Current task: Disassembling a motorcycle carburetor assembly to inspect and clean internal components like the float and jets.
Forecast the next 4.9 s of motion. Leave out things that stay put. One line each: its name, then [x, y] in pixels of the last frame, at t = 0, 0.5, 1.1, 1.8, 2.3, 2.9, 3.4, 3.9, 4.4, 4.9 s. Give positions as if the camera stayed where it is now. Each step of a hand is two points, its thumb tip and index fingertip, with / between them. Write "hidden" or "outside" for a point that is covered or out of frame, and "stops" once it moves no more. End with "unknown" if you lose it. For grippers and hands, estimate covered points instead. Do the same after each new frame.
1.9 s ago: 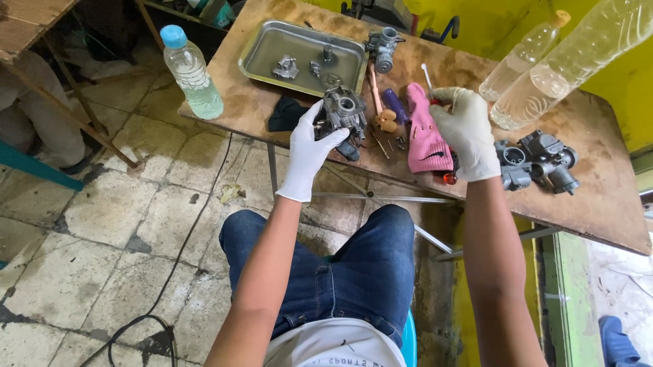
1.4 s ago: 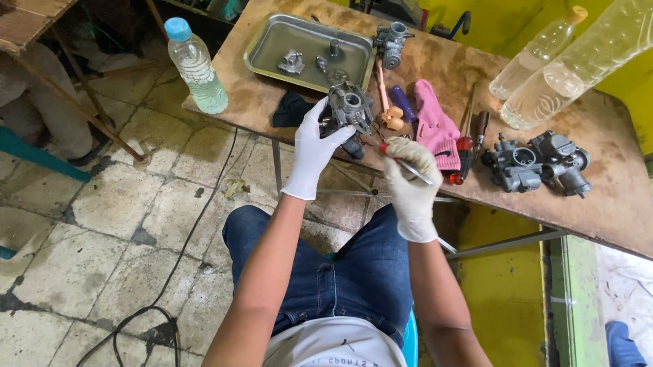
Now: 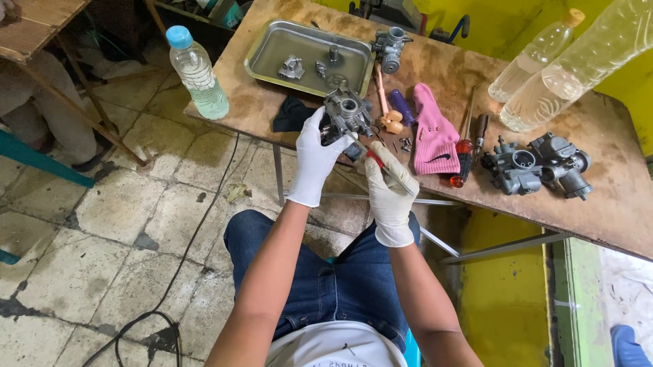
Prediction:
thin screwdriver with small red grip: [372, 157] [373, 164] [371, 160] [374, 157] [375, 156] [375, 162] [373, 163] [379, 168] [372, 169] [366, 169]
left hand: [353, 134]/[323, 106] [351, 134]/[325, 102] [352, 138]/[324, 104] [353, 135]/[324, 104] [354, 136]/[322, 106] [355, 135]/[324, 106] [355, 136]/[324, 106] [357, 148]/[326, 103] [357, 133]/[333, 103] [360, 132]/[334, 103]
right hand: [363, 158]/[371, 145] [359, 163]/[358, 150] [359, 161]/[374, 153] [360, 158]/[369, 147] [365, 156]/[379, 153] [366, 155]/[374, 155] [363, 157]/[374, 157] [363, 157]/[374, 152] [362, 164]/[372, 154] [373, 182]/[370, 186]

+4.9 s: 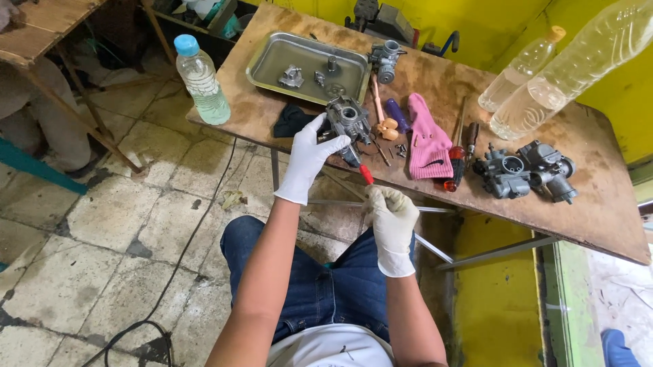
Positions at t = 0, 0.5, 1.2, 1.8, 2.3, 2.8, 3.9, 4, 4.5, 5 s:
thin screwdriver with small red grip: [365, 174] [368, 175] [370, 173] [369, 173] [370, 173] [371, 173] [366, 165] [368, 163] [375, 153] [371, 159]
left hand: [359, 138]/[335, 111] [355, 157]/[331, 110] [353, 153]/[327, 115] [354, 153]/[328, 115] [353, 153]/[327, 115] [355, 151]/[326, 114] [353, 148]/[326, 115] stops
right hand: [372, 186]/[369, 190] [373, 188]/[376, 189] [372, 182]/[377, 172] [370, 184]/[373, 170] [372, 184]/[376, 174] [371, 181]/[377, 172] [357, 189]/[369, 171] [359, 178]/[374, 169] [371, 157]/[385, 153] [362, 156]/[376, 155]

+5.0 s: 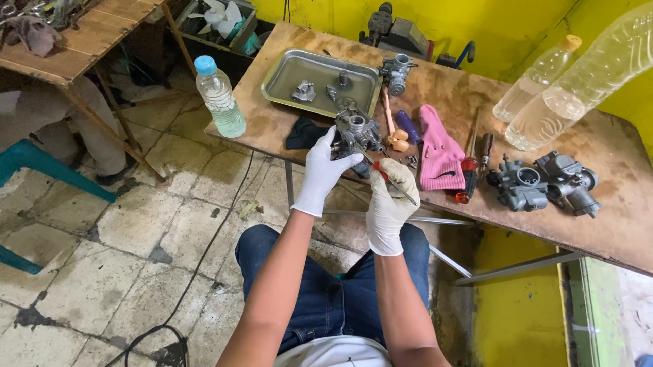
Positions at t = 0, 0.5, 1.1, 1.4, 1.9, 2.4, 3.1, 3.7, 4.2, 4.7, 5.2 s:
right hand: [370, 165]/[384, 164] [374, 162]/[416, 150] [370, 165]/[397, 161] [369, 164]/[385, 160] [369, 164]/[380, 159] [374, 166]/[382, 160] [366, 164]/[386, 159] [376, 161]/[383, 153] [372, 158]/[387, 154] [374, 159]/[389, 152] [374, 163]/[380, 152]

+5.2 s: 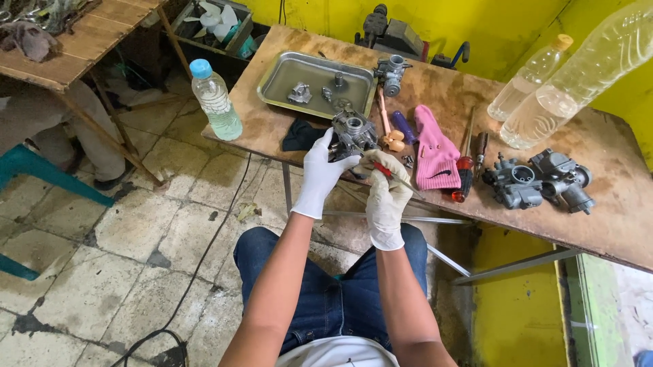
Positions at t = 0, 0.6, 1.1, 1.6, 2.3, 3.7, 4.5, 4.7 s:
thin screwdriver with small red grip: [383, 169] [382, 175] [395, 173] [395, 172] [387, 182] [384, 177] stops
right hand: [370, 163]/[375, 152] [364, 167]/[365, 163] [380, 175]/[379, 176] [389, 162]/[388, 150] [367, 169]/[375, 164] [369, 165]/[380, 165] [366, 168]/[367, 171] [369, 175]/[363, 178]

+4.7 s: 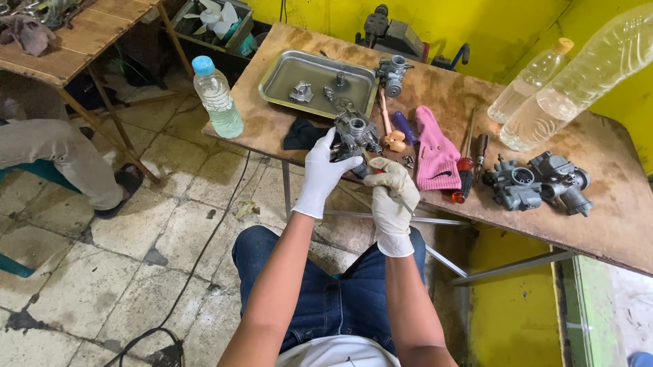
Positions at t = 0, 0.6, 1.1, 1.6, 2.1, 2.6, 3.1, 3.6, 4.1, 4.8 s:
right hand: [371, 174]/[365, 177] [378, 168]/[383, 161] [387, 175]/[396, 167] [381, 171]/[389, 161] [368, 170]/[376, 160] [367, 170]/[370, 168] [373, 168]/[382, 160] [368, 175]/[363, 173] [381, 167]/[387, 160] [374, 173]/[386, 162]

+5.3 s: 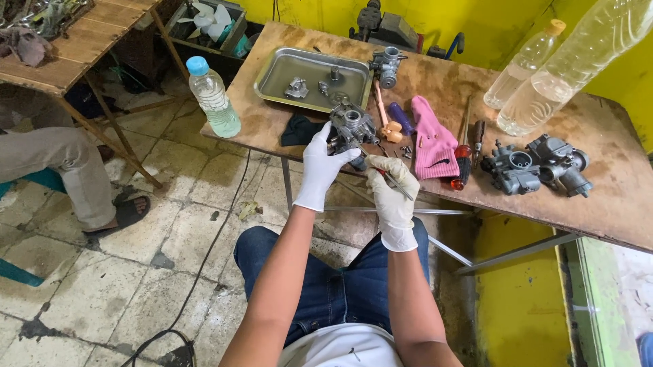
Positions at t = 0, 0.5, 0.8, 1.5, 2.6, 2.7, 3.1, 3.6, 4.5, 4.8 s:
gray metal carburetor body: [351, 125] [351, 125] [351, 126] [352, 127] [353, 126] [353, 126] [352, 126] [350, 124] [359, 125] [374, 144]
thin screwdriver with small red grip: [381, 170] [379, 173] [380, 171] [380, 173] [383, 162] [382, 163] [381, 157] [381, 157] [381, 157] hidden
left hand: [359, 152]/[330, 122] [359, 152]/[329, 122] [359, 152]/[330, 121] [360, 152]/[330, 122] [360, 153]/[330, 121] [360, 153]/[330, 121] [360, 152]/[330, 122] [359, 147]/[328, 120] [371, 152]/[344, 116] [379, 177]/[364, 126]
right hand: [367, 166]/[372, 155] [365, 166]/[368, 161] [367, 165]/[372, 155] [366, 168]/[366, 163] [381, 160]/[377, 149] [382, 159]/[378, 147] [393, 162]/[378, 144] [394, 156]/[384, 140] [390, 134]/[387, 120] [383, 141]/[390, 111]

